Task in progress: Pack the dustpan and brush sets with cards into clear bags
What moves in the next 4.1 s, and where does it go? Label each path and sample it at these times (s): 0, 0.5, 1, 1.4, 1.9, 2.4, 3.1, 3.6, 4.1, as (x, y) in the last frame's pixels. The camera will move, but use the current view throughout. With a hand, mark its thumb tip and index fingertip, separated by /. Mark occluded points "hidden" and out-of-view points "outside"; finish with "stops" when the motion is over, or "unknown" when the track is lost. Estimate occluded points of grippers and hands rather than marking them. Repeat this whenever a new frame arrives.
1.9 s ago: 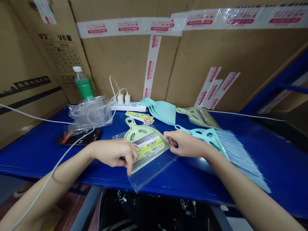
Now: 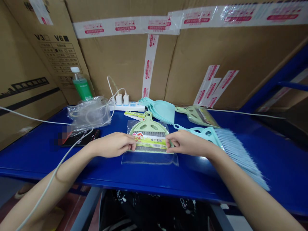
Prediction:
left hand: (127, 146)/(132, 155) (118, 153)/(133, 157) (129, 157)/(130, 161) (130, 152)/(131, 152) (135, 147)/(130, 152) (134, 144)/(129, 149) (132, 142)/(129, 145) (129, 138)/(132, 137) (128, 142)/(132, 145)
right hand: (166, 152)/(170, 151) (169, 151)/(171, 153) (167, 150)/(172, 152) (167, 152)/(171, 153) (165, 145)/(171, 153) (167, 149)/(173, 152) (165, 143)/(172, 145) (167, 142)/(170, 143) (174, 150)/(169, 146)

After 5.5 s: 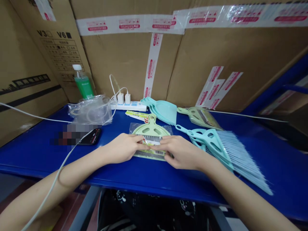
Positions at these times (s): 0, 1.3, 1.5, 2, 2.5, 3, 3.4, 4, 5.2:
left hand: (136, 147)/(150, 150) (124, 139)/(130, 147) (129, 140)/(129, 147) (131, 143)/(129, 146) (128, 143)/(129, 143) (129, 141)/(128, 143) (138, 140)/(135, 142) (137, 147)/(150, 148) (134, 143)/(129, 145)
right hand: (167, 154)/(150, 153) (178, 145)/(175, 153) (171, 146)/(177, 151) (174, 149)/(177, 149) (174, 151)/(176, 149) (172, 146)/(180, 147) (165, 144)/(173, 147) (156, 151)/(153, 153) (168, 149)/(175, 152)

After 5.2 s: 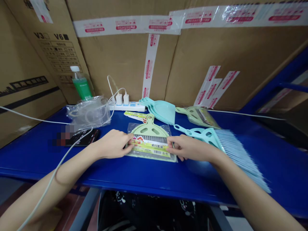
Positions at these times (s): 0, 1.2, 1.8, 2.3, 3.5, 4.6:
green dustpan and brush set in clear bag: (151, 141) (151, 140) (151, 140) (148, 137) (149, 131) (154, 130)
left hand: (132, 144)/(127, 146) (133, 143)/(128, 147) (133, 142)/(128, 145) (133, 142)/(128, 145) (136, 146)/(134, 148) (135, 146)/(141, 142)
right hand: (167, 149)/(173, 151) (171, 144)/(171, 141) (169, 142)/(170, 139) (164, 139)/(164, 137) (161, 130)/(157, 125) (160, 133)/(156, 122)

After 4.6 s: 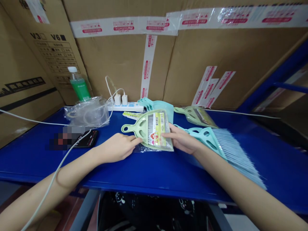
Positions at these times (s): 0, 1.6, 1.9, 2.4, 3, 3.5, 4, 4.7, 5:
green dustpan and brush set in clear bag: (153, 130) (198, 112) (195, 112) (196, 112) (197, 111) (202, 115) stops
right hand: (158, 133)/(154, 122) (206, 116)/(202, 113) (193, 114)/(190, 115) unknown

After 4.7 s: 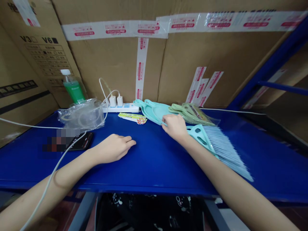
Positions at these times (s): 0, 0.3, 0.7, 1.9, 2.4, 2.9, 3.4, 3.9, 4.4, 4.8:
light blue dustpan: (159, 112) (156, 112) (148, 118) (141, 124) (142, 130) (143, 135) (144, 138) (145, 143) (146, 143) (150, 146)
light blue hand brush: (205, 134) (205, 134) (205, 134) (205, 134) (205, 134) (205, 134) (205, 134) (205, 134) (201, 135) (182, 132)
left hand: (129, 147)/(133, 146) (128, 147)/(133, 147) (129, 148)/(133, 146) (129, 148)/(133, 146) (129, 148)/(130, 149) (131, 148)/(129, 150) (132, 150)/(127, 156) (134, 154)/(128, 158) (135, 155)/(130, 159) (136, 157)/(135, 160)
right hand: (163, 124)/(162, 124) (162, 124)/(163, 125) (153, 134)/(155, 136) (154, 138)/(155, 140) (152, 147)/(153, 149) (152, 155)/(156, 157) (151, 162)/(154, 162) (169, 127)/(171, 125) (174, 132)/(175, 129) (153, 134)/(150, 129)

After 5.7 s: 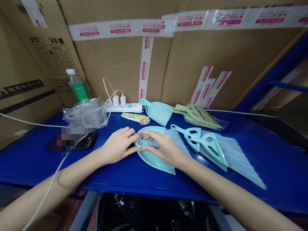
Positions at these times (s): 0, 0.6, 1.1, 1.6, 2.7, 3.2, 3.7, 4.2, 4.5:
light blue dustpan: (155, 151) (154, 152) (154, 152) (156, 152) (156, 152) (156, 153) (156, 153) (150, 150) (147, 151)
light blue hand brush: (167, 142) (154, 148) (151, 148) (154, 149) (154, 148) (154, 150) (154, 149) (146, 146) (141, 147)
left hand: (141, 148)/(140, 141) (128, 138)/(129, 136) (126, 134)/(132, 135) (135, 133)/(139, 135) (137, 138)/(139, 137) (136, 138)/(139, 139) (134, 139)/(137, 142) (121, 140)/(120, 147) (118, 140)/(120, 143)
right hand: (141, 148)/(136, 133) (146, 155)/(138, 141) (144, 157)/(135, 140) (145, 159)/(136, 138) (145, 159)/(136, 140) (151, 145)/(144, 132) (179, 129)/(167, 125) (175, 128)/(168, 125) (159, 124)/(155, 125)

